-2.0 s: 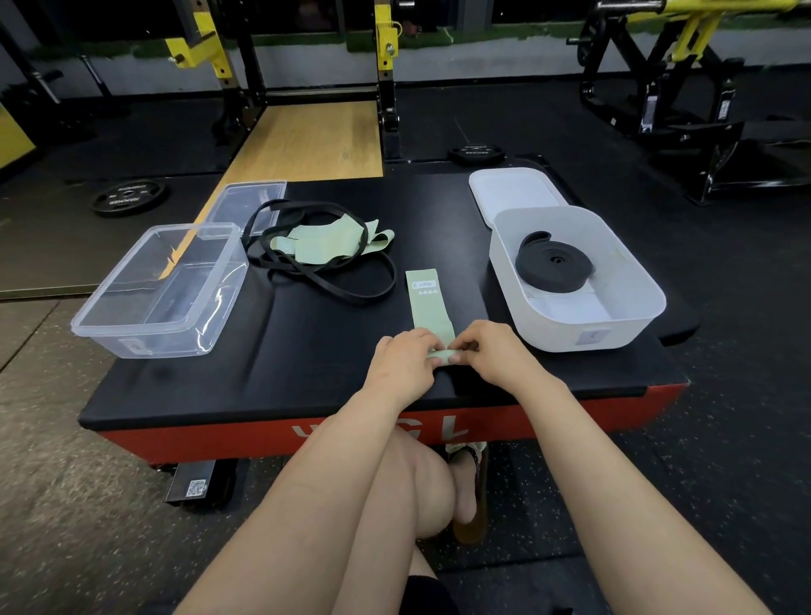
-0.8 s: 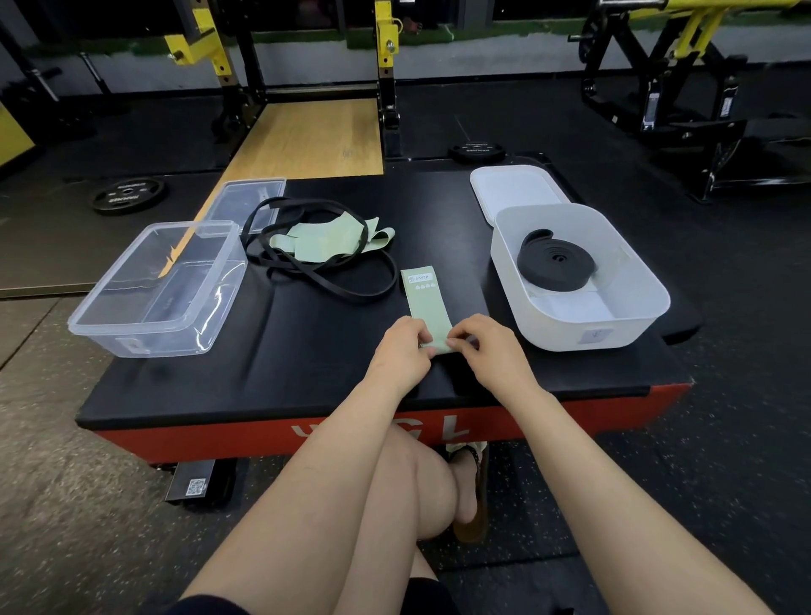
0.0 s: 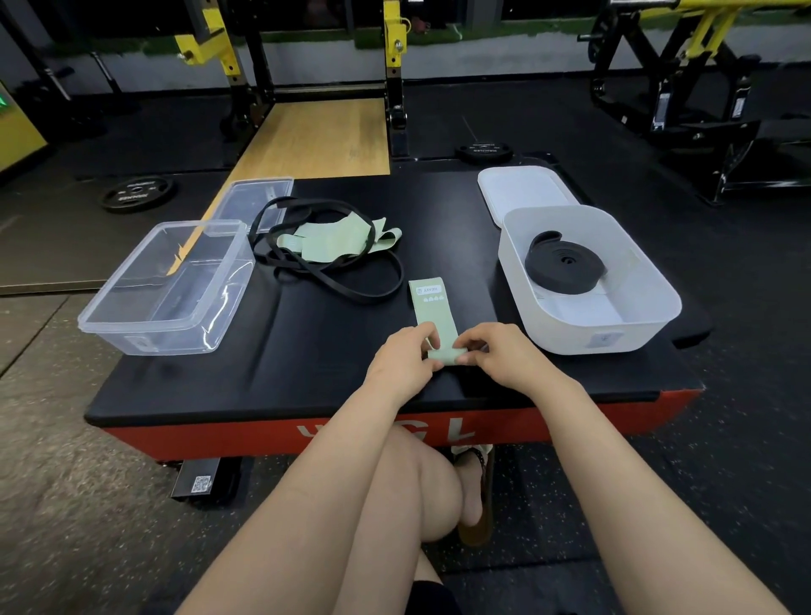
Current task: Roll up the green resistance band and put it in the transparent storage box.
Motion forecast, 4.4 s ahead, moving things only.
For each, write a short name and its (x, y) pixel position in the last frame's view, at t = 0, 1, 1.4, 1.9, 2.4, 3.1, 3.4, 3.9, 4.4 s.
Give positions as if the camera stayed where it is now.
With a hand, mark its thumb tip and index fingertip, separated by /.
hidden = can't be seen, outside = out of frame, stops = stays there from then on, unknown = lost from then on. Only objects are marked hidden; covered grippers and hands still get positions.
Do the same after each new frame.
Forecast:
left hand: (438, 360)/(435, 349) (442, 342)/(438, 327) (433, 343)/(433, 331) (436, 353)/(437, 338) (438, 347)/(437, 346) (440, 352)/(440, 335) (440, 339)/(437, 332) (426, 338)/(428, 326) (427, 327)/(427, 318)
right hand: (459, 354)/(453, 343) (452, 338)/(449, 327) (452, 338)/(450, 325) (455, 351)/(451, 338) (453, 348)/(449, 344) (451, 334)/(451, 335) (452, 340)/(451, 328) (449, 327)/(449, 318) (448, 334)/(449, 317)

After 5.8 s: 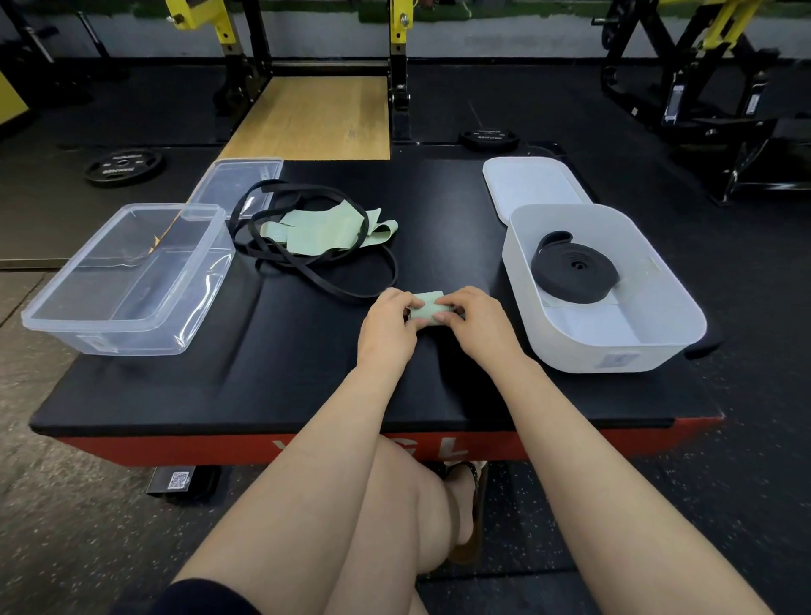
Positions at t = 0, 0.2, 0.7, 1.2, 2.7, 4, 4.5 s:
green resistance band: (430, 307) (427, 305) (426, 304) (425, 308) (101, 286) hidden (101, 329)
left hand: (421, 316)/(418, 303) (418, 309)/(417, 299) (416, 300)/(398, 280) (419, 318)/(410, 300) (91, 297)/(85, 280) (70, 305)/(94, 313) (139, 248)/(168, 253)
right hand: (437, 311)/(437, 299) (434, 306)/(436, 291) (435, 301)/(439, 268) (436, 308)/(434, 294) (117, 293)/(123, 284) (120, 313)/(124, 316) (182, 253)/(186, 247)

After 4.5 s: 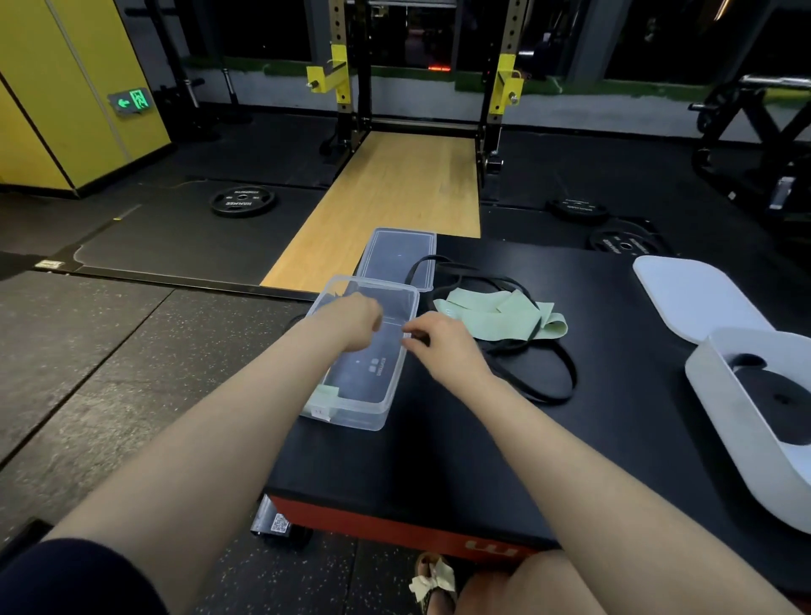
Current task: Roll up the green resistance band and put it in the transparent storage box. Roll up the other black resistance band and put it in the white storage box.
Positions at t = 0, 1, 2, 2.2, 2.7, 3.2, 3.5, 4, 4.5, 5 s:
bunch of green resistance bands: (501, 316) (501, 316) (509, 330) (502, 328) (495, 324) (493, 315) (488, 321) (483, 280) (479, 320) (479, 320)
black resistance band: (503, 349) (490, 356) (520, 403) (514, 401) (500, 402) (509, 399) (515, 408) (520, 405) (517, 403) (519, 396)
left hand: (359, 325)/(374, 329) (473, 348)/(478, 357) (487, 353)/(477, 348) (483, 334)/(464, 325) (475, 327)/(462, 329) (487, 370)/(480, 382) (525, 381)/(508, 399) (517, 382)/(505, 402) (509, 383)/(496, 391) (504, 391)/(494, 390)
right hand: (405, 338)/(402, 330) (497, 378)/(504, 381) (542, 363)/(541, 351) (515, 349)/(521, 316) (493, 334)/(495, 329) (487, 302)/(489, 302) (488, 312)/(487, 290) (459, 253)/(462, 245) (457, 286)/(465, 267) (476, 348)/(475, 340)

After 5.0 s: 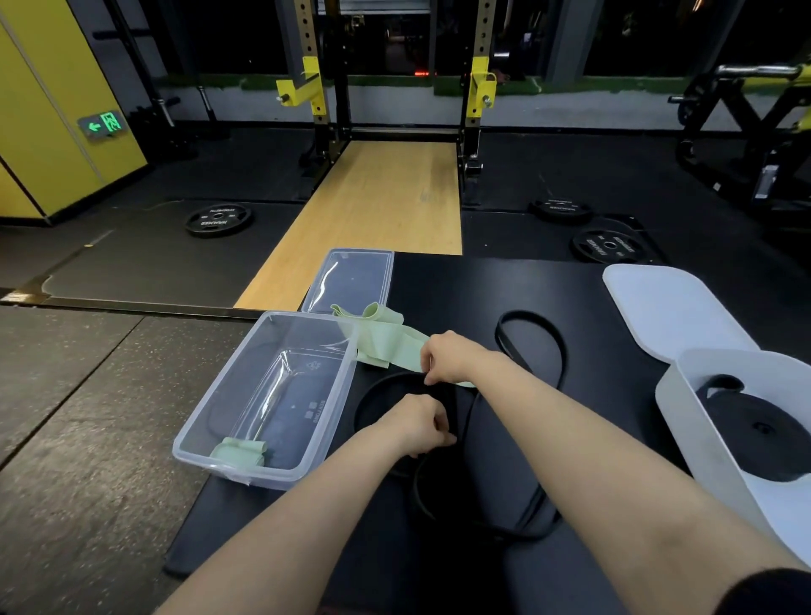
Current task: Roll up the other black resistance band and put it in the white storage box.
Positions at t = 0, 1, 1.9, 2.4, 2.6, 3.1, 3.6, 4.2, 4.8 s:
black resistance band: (473, 437) (515, 472) (627, 464) (695, 503) (735, 510) (722, 480) outside hidden outside
left hand: (453, 435)/(444, 433) (482, 329)/(484, 325) (555, 245)/(589, 265) (634, 188)/(678, 210) (671, 158)/(715, 154) (762, 93)/(740, 103) outside unknown
right hand: (427, 383)/(426, 374) (508, 341)/(494, 319) (643, 267)/(604, 262) (695, 304)/(688, 261) (753, 252)/(796, 215) outside unknown

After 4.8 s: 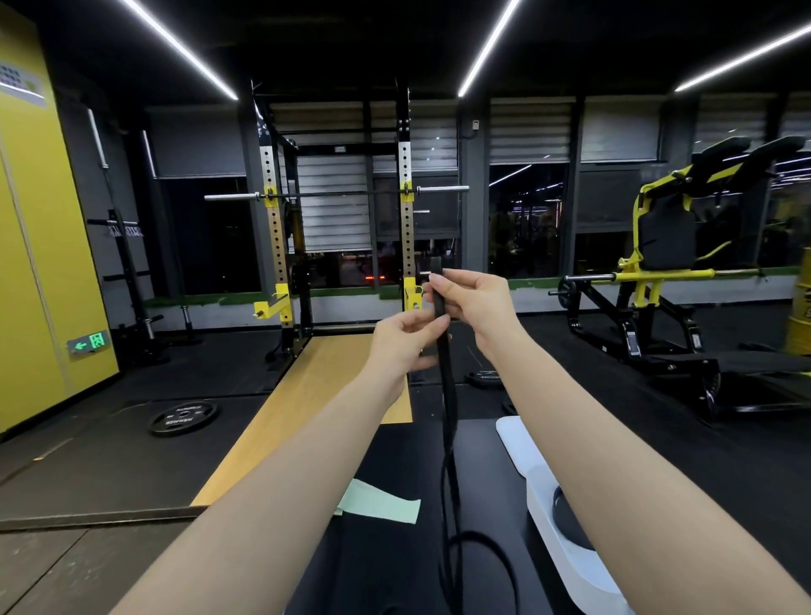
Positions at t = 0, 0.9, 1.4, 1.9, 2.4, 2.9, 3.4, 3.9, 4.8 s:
black resistance band: (450, 444) (443, 466) (437, 480) (438, 496) (440, 495) (436, 493) stops
left hand: (446, 319)/(446, 310) (443, 414)/(441, 408) (439, 437)/(434, 434) (440, 439)/(436, 439) (439, 430)/(436, 434) (432, 445)/(434, 450) (439, 455)/(438, 452) (436, 456)/(438, 455) (431, 443)/(435, 447)
right hand: (433, 282)/(430, 277) (434, 386)/(440, 385) (432, 429)/(433, 435) (433, 454)/(438, 452) (436, 451)/(436, 452) (432, 437)/(433, 437) (432, 425)/(436, 425) (431, 425)/(434, 427) (429, 442)/(429, 440)

